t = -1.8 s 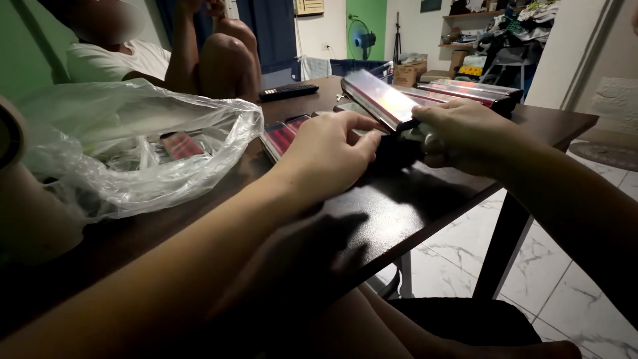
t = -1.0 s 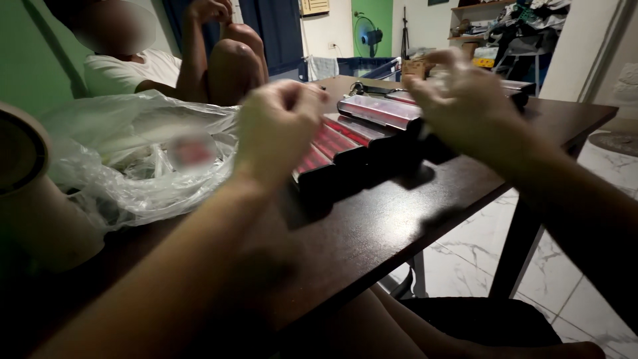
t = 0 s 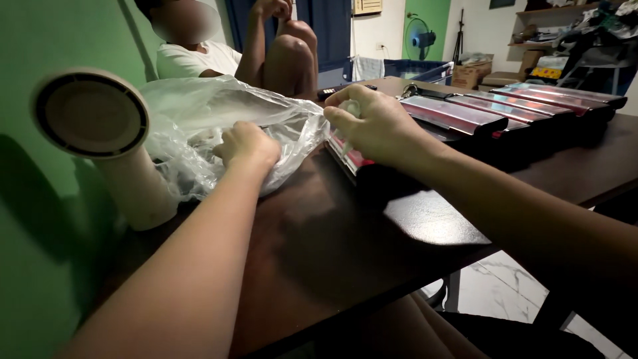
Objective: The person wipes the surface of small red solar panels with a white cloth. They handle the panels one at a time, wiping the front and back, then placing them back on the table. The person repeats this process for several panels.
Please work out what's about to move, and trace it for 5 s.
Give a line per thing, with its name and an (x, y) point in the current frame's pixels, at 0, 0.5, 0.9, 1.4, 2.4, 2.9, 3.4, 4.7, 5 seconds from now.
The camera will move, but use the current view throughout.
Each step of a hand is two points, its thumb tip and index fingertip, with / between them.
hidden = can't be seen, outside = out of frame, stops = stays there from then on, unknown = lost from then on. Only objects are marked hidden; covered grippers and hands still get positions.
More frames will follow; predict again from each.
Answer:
red and black panel with clear cover: (262, 155) (259, 159) (273, 109) (458, 105) (508, 161) (518, 160) (521, 149) (524, 165) (522, 166)
white cloth: (349, 110) (363, 109) (387, 105) (530, 109) (542, 131) (515, 137) (472, 159) (497, 143) (562, 114)
left hand: (271, 143)/(251, 137) (255, 144)/(248, 142) (271, 93)/(268, 92) (407, 76)/(421, 91) (463, 145)/(508, 161) (467, 139)/(511, 154) (466, 139)/(504, 146) (474, 141)/(518, 160) (476, 139)/(518, 163)
right hand: (325, 112)/(333, 107) (344, 104)/(346, 102) (374, 87)/(375, 95) (509, 97)/(517, 117) (554, 138)/(540, 124) (513, 152)/(505, 146) (513, 174)/(507, 148) (518, 164)/(507, 151) (557, 124)/(547, 116)

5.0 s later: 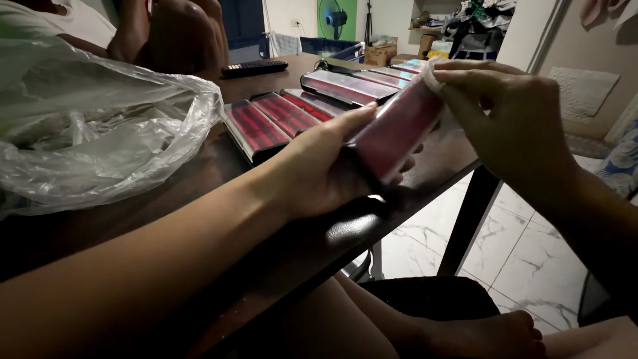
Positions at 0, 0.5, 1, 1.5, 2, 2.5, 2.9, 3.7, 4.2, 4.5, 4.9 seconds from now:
white cloth: (434, 78) (442, 88) (430, 135) (447, 104) (432, 108) (418, 120) (431, 94) (408, 113) (403, 118) (364, 128) (441, 72)
left hand: (365, 107)/(403, 129) (377, 91)/(414, 125) (393, 119)/(410, 133) (388, 115)/(410, 126) (369, 107)/(413, 124) (363, 115)/(404, 127) (370, 116)/(405, 123) (357, 112)/(397, 129) (355, 113)/(395, 127) (357, 116)/(396, 129) (359, 104)/(405, 128)
right hand: (430, 87)/(423, 80) (440, 92)/(434, 78) (437, 110)/(420, 93) (444, 103)/(433, 76) (438, 116)/(418, 91) (419, 141)/(407, 123) (434, 99)/(432, 86) (411, 131)/(407, 119) (408, 131)/(413, 131) (389, 143)/(388, 133) (460, 86)/(454, 77)

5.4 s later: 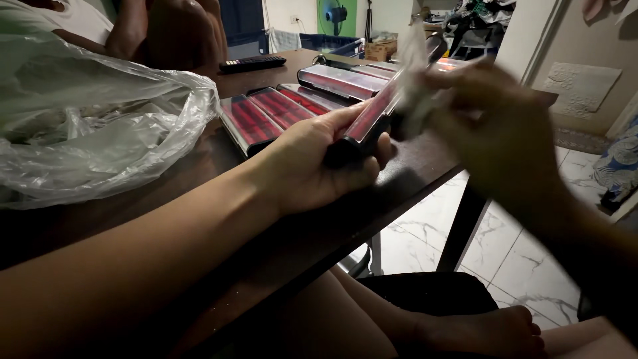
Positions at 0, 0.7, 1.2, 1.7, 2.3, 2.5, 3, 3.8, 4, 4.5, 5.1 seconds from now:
red and black panel with clear cover: (382, 110) (387, 115) (385, 120) (380, 122) (388, 115) (391, 118) (378, 129) (392, 121) (387, 127) (398, 129) (391, 132)
white cloth: (414, 85) (445, 69) (385, 122) (425, 137) (470, 111) (449, 80) (413, 78) (433, 73) (378, 117) (455, 63) (431, 74)
left hand: (360, 104)/(396, 109) (361, 113)/(385, 126) (359, 117)/(384, 123) (360, 120)/(386, 126) (358, 88)/(387, 128) (377, 93)/(407, 128) (366, 95)/(410, 131) (366, 97)/(417, 126) (368, 99)/(412, 129) (369, 103)/(414, 135) (365, 104)/(422, 139)
right hand: (425, 106)/(422, 85) (479, 74)/(463, 64) (418, 138)/(393, 127) (433, 137)/(413, 93) (450, 153)/(479, 112) (461, 67)/(428, 74) (418, 90)/(414, 71) (429, 83)/(428, 74) (403, 124)/(397, 120) (460, 76)/(457, 72) (436, 90)/(439, 82)

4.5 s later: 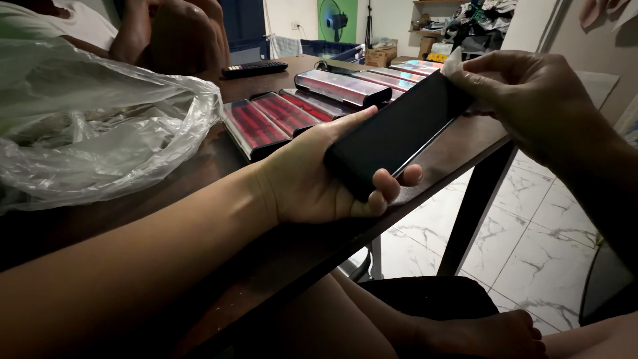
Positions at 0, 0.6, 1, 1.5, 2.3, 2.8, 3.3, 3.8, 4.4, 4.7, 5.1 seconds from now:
red and black panel with clear cover: (399, 132) (392, 135) (380, 143) (379, 145) (380, 140) (382, 139) (390, 143) (384, 152) (383, 143) (389, 148) (394, 140)
white cloth: (456, 68) (431, 78) (396, 113) (388, 122) (377, 122) (377, 127) (355, 146) (374, 121) (396, 116) (387, 99) (434, 79)
left hand: (370, 107)/(415, 138) (366, 107)/(422, 142) (364, 104)/(420, 131) (368, 104)/(410, 138) (366, 104)/(407, 138) (360, 108)/(404, 137) (371, 117)/(403, 143) (374, 109)/(414, 143) (368, 109)/(410, 136) (376, 111)/(416, 144) (372, 107)/(416, 148)
right hand: (461, 80)/(457, 76) (437, 93)/(439, 86) (422, 137)/(418, 126) (406, 140)/(403, 126) (396, 133)/(397, 128) (404, 136)/(394, 127) (367, 177)/(361, 160) (410, 136)/(397, 133) (417, 145)/(417, 138) (417, 120)/(414, 112) (434, 94)/(434, 90)

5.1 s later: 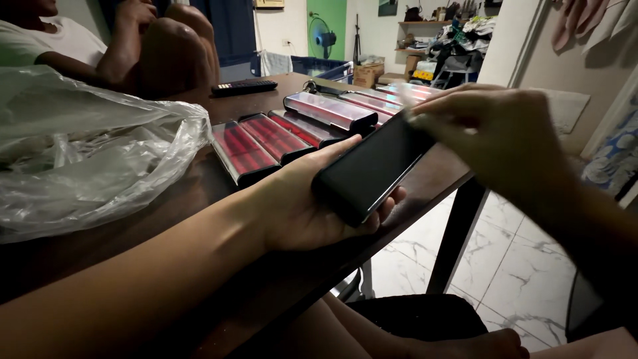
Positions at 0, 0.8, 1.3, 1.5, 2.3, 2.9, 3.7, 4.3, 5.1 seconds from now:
red and black panel with clear cover: (377, 166) (381, 148) (385, 142) (375, 164) (367, 165) (369, 165) (373, 152) (371, 163) (374, 156)
white cloth: (413, 108) (344, 167) (328, 179) (411, 91) (393, 131) (396, 118) (347, 150) (399, 109) (346, 169)
left hand: (355, 134)/(397, 174) (348, 131)/(388, 168) (346, 129)/(381, 165) (347, 131)/(392, 174) (350, 132)/(392, 167) (347, 130)/(394, 166) (343, 124)/(385, 157) (349, 130)/(393, 175) (345, 131)/(385, 161)
right hand: (413, 122)/(413, 117) (379, 177)/(373, 179) (360, 186)/(359, 183) (411, 112)/(410, 108) (401, 142)/(400, 144) (397, 126)/(398, 120) (377, 166)/(377, 159) (398, 125)/(399, 121) (383, 172)/(368, 165)

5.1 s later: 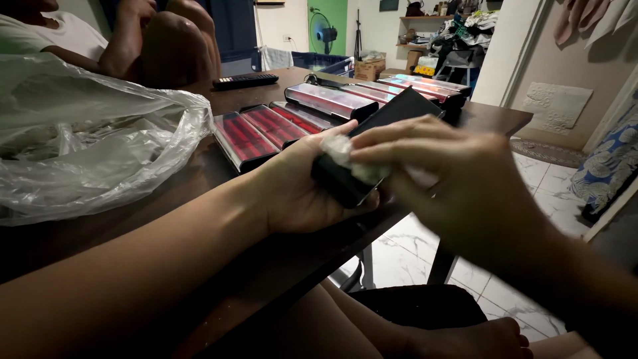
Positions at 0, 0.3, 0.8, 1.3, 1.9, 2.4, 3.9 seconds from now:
red and black panel with clear cover: (377, 146) (368, 161) (375, 158) (391, 150) (371, 162) (378, 163) (358, 122)
white cloth: (349, 157) (356, 128) (391, 110) (448, 89) (372, 125) (396, 111) (471, 84)
left hand: (349, 120)/(387, 151) (355, 127)/(390, 153) (360, 120)/(400, 157) (356, 122)/(400, 169) (353, 123)/(395, 155) (359, 123)/(400, 170) (380, 137)/(397, 131)
right hand: (386, 159)/(371, 153) (372, 148)/(361, 141) (397, 135)/(396, 132) (446, 94)/(440, 89) (381, 136)/(381, 134) (402, 135)/(402, 130) (480, 99)/(472, 91)

